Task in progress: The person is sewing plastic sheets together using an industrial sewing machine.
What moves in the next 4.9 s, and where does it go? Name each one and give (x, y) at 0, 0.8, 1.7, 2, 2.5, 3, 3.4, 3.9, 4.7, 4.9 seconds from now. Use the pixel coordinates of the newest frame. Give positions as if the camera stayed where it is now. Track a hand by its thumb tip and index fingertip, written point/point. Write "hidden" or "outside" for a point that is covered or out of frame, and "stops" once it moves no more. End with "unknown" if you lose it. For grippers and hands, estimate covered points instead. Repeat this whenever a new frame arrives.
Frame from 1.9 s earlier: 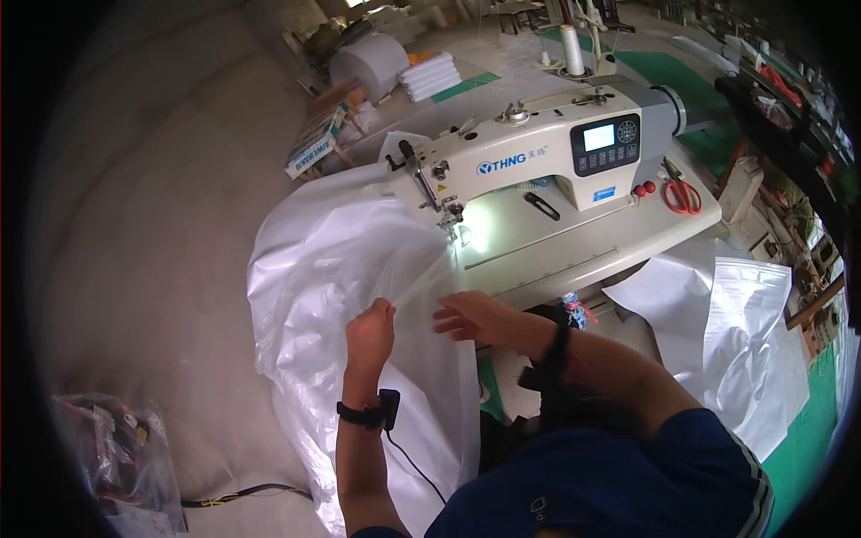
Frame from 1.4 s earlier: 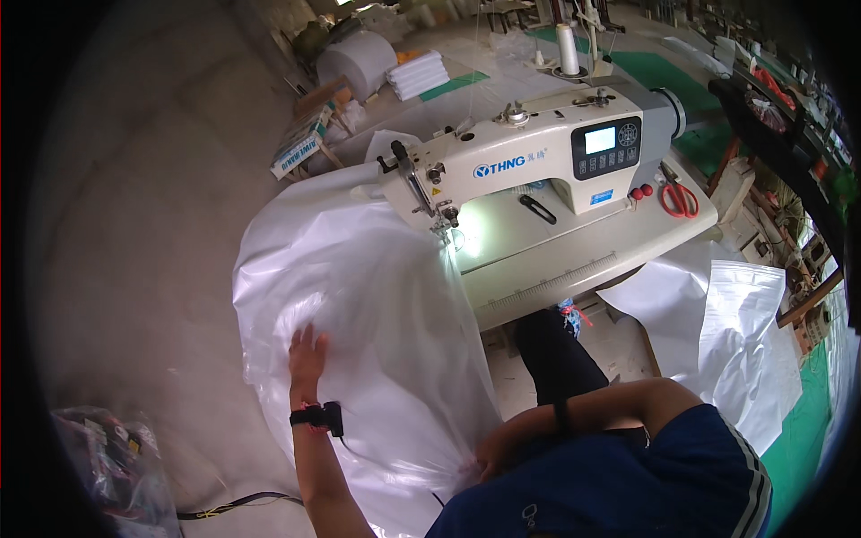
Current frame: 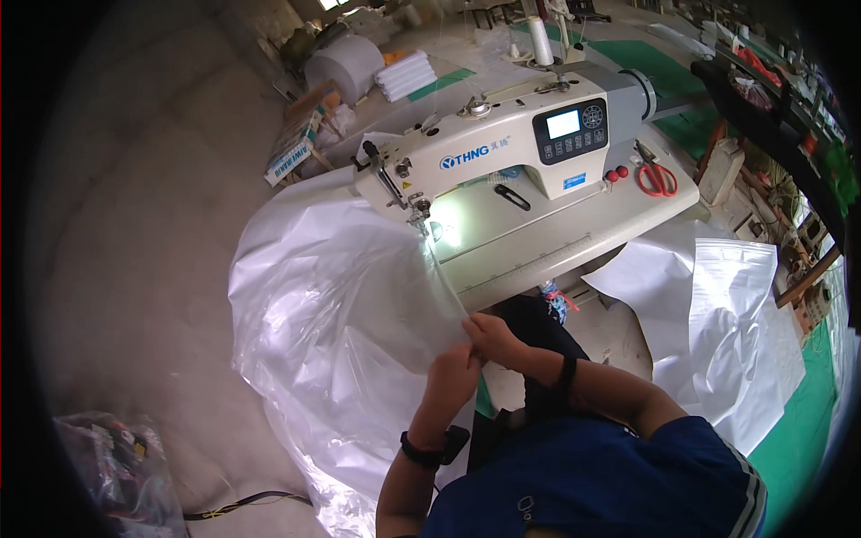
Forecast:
translucent plastic sheet: (352, 330) (349, 323) (346, 295) (340, 284) (351, 344) (350, 364) (357, 349) (341, 356) (365, 359) (370, 364)
left hand: (465, 352)/(459, 351) (429, 356)/(424, 348) (352, 301)/(345, 289) (346, 283)/(340, 270) (453, 457)/(434, 446) (425, 446)/(415, 433) (293, 498)/(290, 497) (264, 444)/(252, 430) (511, 394)/(505, 388) (527, 401)/(519, 398)
right hand: (466, 323)/(468, 335) (460, 340)/(458, 310) (440, 271)/(442, 252) (442, 286)/(446, 269) (452, 383)/(448, 387) (437, 402)/(432, 404) (545, 353)/(541, 354) (522, 383)/(522, 383) (515, 391)/(501, 382) (518, 383)/(503, 380)

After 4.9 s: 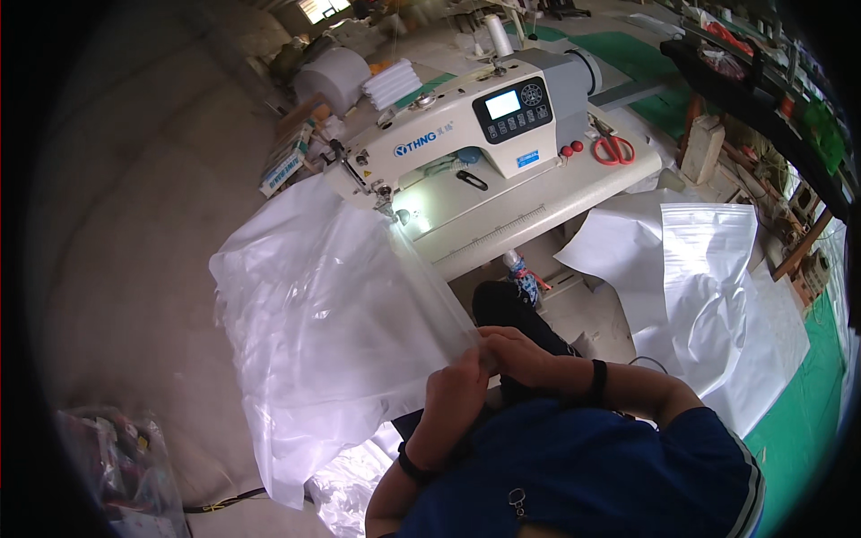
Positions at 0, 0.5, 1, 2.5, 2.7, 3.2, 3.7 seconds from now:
translucent plastic sheet: (336, 330) (339, 329) (326, 303) (311, 233) stops
left hand: (485, 365)/(479, 363) (400, 427)/(391, 409) (322, 420)/(304, 403) (296, 302)/(290, 286) (286, 297)/(277, 282) (398, 249)/(397, 246) (403, 244)/(398, 238)
right hand: (476, 347)/(464, 346) (500, 364)/(482, 338) (472, 377)/(453, 341) (412, 252)/(407, 234) (417, 250)/(412, 245) (417, 243)/(416, 247) (410, 234)/(416, 240)

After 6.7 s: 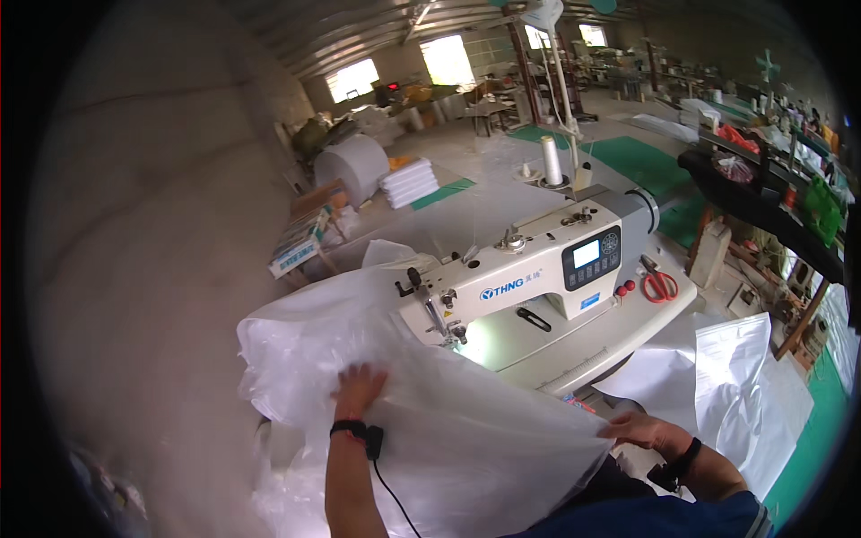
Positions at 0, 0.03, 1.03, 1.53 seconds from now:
translucent plastic sheet: (410, 410) (412, 409) (375, 465) (374, 463)
left hand: (381, 371)/(363, 358) (381, 376)/(361, 365) (422, 410)/(428, 398) (448, 426)/(464, 412)
right hand: (595, 440)/(593, 444) (596, 434)/(592, 438) (474, 441)/(477, 431) (486, 447)/(482, 420)

